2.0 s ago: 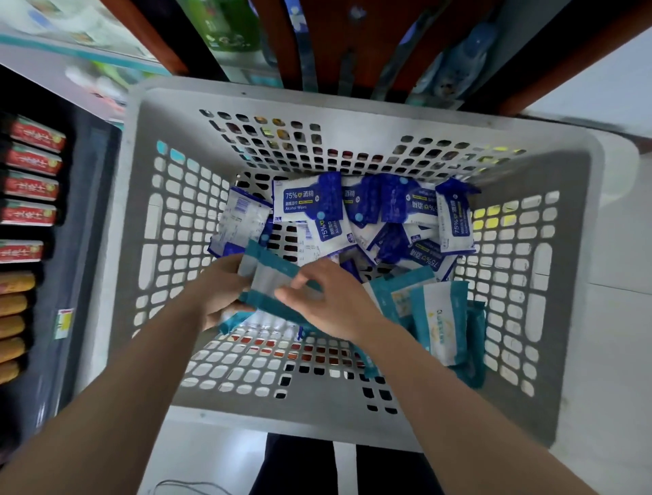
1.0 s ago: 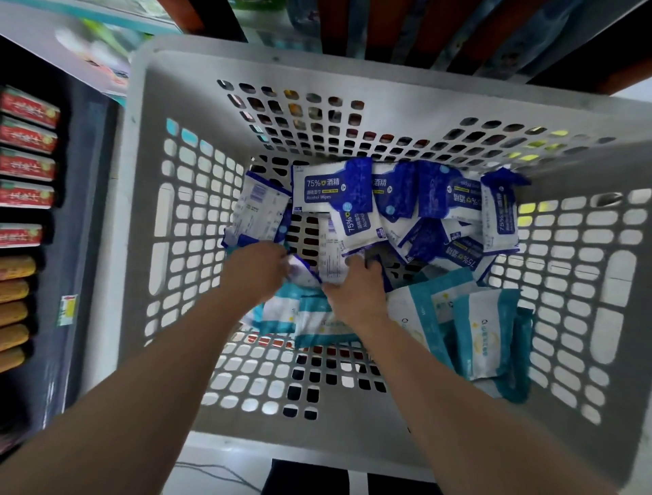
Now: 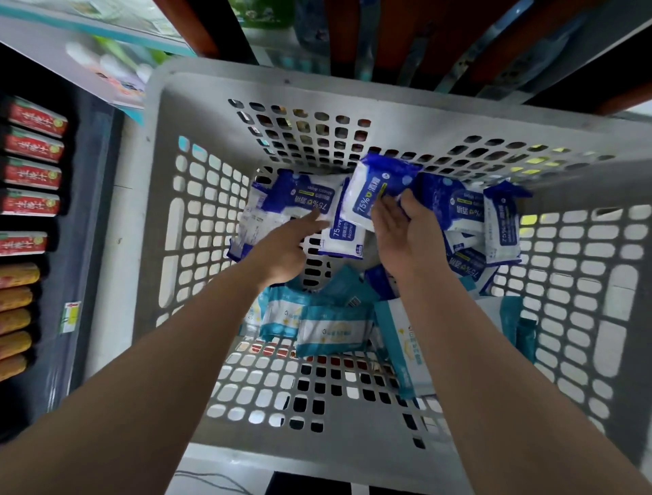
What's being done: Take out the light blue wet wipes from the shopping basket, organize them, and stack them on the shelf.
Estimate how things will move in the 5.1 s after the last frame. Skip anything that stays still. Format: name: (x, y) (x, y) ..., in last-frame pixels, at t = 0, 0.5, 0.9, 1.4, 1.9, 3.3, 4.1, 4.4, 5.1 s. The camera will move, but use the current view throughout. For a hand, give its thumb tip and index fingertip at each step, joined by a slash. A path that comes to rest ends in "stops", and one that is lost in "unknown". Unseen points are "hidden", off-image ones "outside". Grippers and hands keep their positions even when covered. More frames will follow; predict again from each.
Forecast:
dark blue alcohol wipes pack: (255, 227) (272, 220) (293, 233) (301, 219) (345, 189) (323, 181) stops
dark blue alcohol wipes pack: (285, 268) (285, 268) (285, 268) (285, 268) (285, 268) (292, 231) (272, 230) stops
dark blue alcohol wipes pack: hidden hidden hidden hidden hidden (321, 290) (341, 204) (335, 206) (341, 239)
left hand: (288, 252)/(329, 218) (289, 252)/(255, 203) (284, 249)/(271, 222) (263, 230)/(263, 222) (272, 235)/(271, 217) (294, 258)/(297, 246) (286, 281)/(281, 248) (320, 260)/(306, 231) (296, 295)/(305, 287)
right hand: (393, 194)/(386, 192) (326, 230)/(319, 226) (302, 259)/(307, 251) (323, 236)/(329, 219) (343, 239)/(340, 212) (318, 296)/(328, 277) (336, 255)/(327, 228) (362, 239)/(351, 196) (331, 260)/(326, 262)

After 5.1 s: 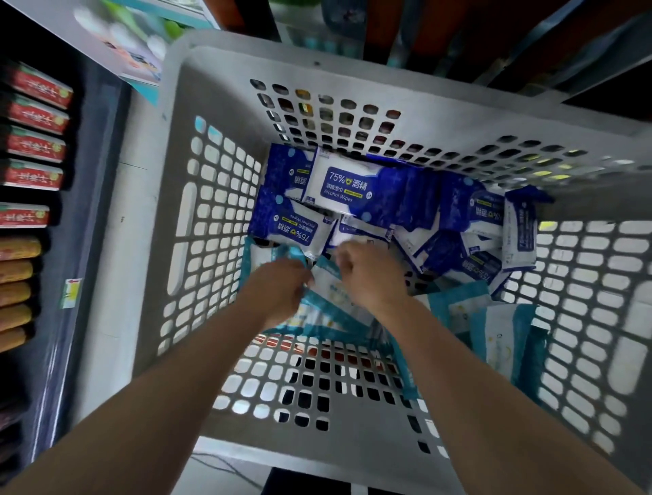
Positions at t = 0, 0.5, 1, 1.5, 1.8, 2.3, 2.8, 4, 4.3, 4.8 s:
bunch of light blue wipes packs: (288, 306) (280, 306) (289, 298) (286, 287) (276, 266) (293, 254) (325, 262) (281, 221) (289, 240) (273, 218)
bunch of light blue wipes packs: hidden hidden hidden hidden hidden (352, 322) (352, 322) (346, 271) (323, 317) (274, 317)
left hand: (304, 288)/(312, 280) (264, 280)/(266, 269) (292, 290)/(276, 255) (278, 274)/(278, 255) (275, 248)/(282, 240) (261, 236)/(258, 249) (297, 264)/(297, 242) (270, 215)/(253, 182) (276, 238)/(266, 204) (264, 212)/(254, 174)
right hand: (342, 255)/(336, 256) (338, 310)/(335, 282) (344, 309)/(343, 276) (333, 261)/(332, 254) (319, 259)/(323, 264) (389, 213)/(387, 215) (369, 230)/(378, 230) (358, 238)/(361, 236) (330, 300)/(305, 288) (281, 303)/(266, 298)

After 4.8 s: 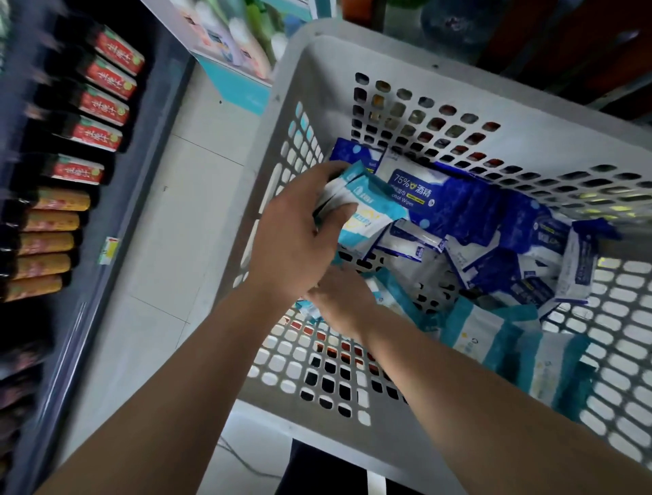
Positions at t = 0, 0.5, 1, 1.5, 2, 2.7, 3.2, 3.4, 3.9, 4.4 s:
bunch of light blue wipes packs: (362, 209) (353, 210) (359, 201) (255, 256) hidden hidden hidden hidden hidden hidden
bunch of light blue wipes packs: (311, 306) (319, 305) (362, 296) (411, 299) hidden hidden hidden hidden hidden hidden
left hand: (346, 202)/(343, 164) (338, 205)/(333, 165) (339, 194)/(323, 162) (174, 327)/(132, 309) unknown
right hand: (323, 294)/(309, 287) (300, 287)/(291, 274) (360, 288)/(363, 285) (393, 292)/(406, 241) unknown

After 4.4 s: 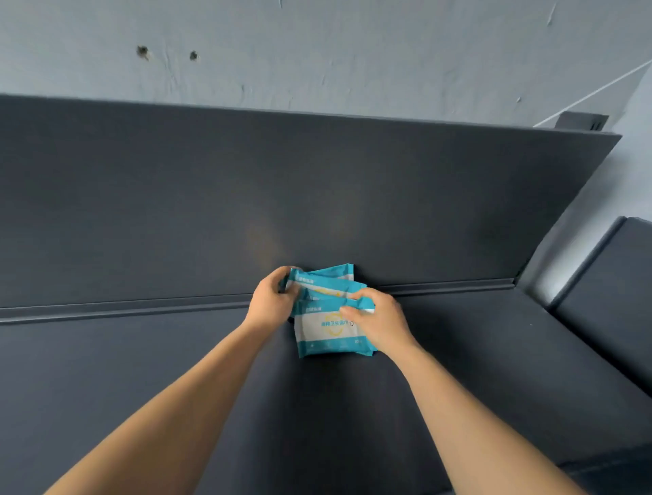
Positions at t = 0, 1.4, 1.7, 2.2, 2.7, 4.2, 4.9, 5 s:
bunch of light blue wipes packs: (333, 327) (334, 298) (334, 298) (334, 298) (334, 298) hidden hidden hidden
left hand: (298, 285)/(304, 276) (317, 324)/(311, 276) (341, 363)/(347, 325) outside unknown
right hand: (342, 306)/(347, 296) (369, 336)/(388, 305) (413, 390)/(434, 356) outside unknown

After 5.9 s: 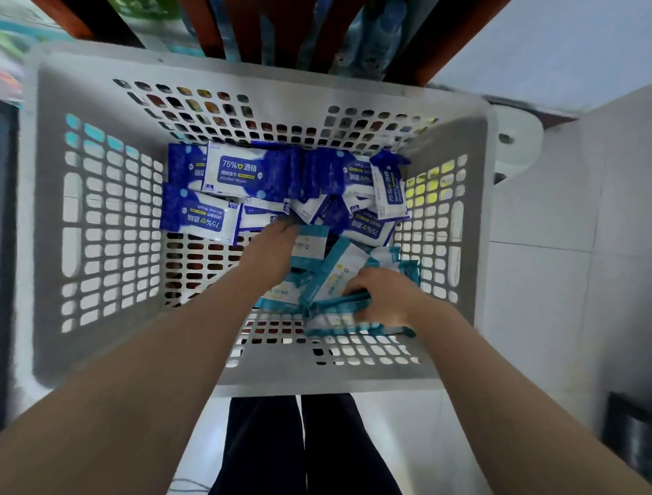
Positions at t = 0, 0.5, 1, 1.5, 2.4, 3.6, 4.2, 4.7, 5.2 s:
bunch of light blue wipes packs: (311, 250) (312, 241) (346, 255) (351, 275) hidden hidden hidden hidden hidden
bunch of light blue wipes packs: (346, 311) (349, 313) (366, 315) (360, 315) outside hidden hidden hidden hidden
left hand: (285, 260)/(298, 226) (293, 240)/(285, 224) (333, 247)/(326, 264) (329, 295)/(320, 281) unknown
right hand: (357, 314)/(342, 294) (363, 316)/(348, 296) (383, 316)/(362, 297) (380, 313)/(360, 289) outside unknown

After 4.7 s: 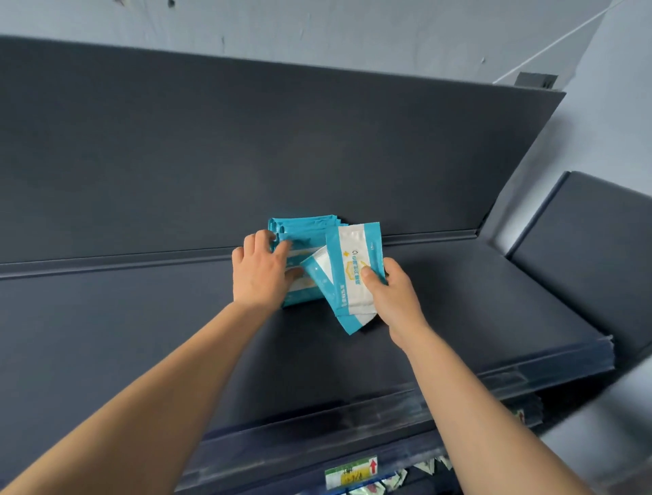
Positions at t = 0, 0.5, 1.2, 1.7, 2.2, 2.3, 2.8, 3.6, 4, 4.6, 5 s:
bunch of light blue wipes packs: (298, 267) (304, 255) (309, 244) stops
bunch of light blue wipes packs: (348, 274) (348, 279) (361, 253) (335, 264) (356, 257) (353, 261) (324, 286) (308, 270) (322, 278) stops
left hand: (299, 265)/(286, 239) (301, 273)/(290, 244) (303, 259)/(305, 257) (307, 273)/(307, 246) (328, 264)/(316, 257) (326, 274)/(315, 256) (315, 291)/(302, 262) (304, 295)/(277, 255) (306, 299)/(298, 244) (366, 330)/(373, 306) outside
right hand: (365, 265)/(364, 265) (363, 270)/(365, 270) (374, 254)/(374, 247) (356, 265)/(353, 255) (351, 251)/(358, 253) (343, 257)/(350, 259) (342, 288)/(351, 270) (328, 287)/(345, 264) (334, 300)/(357, 274) (440, 367)/(458, 340) outside

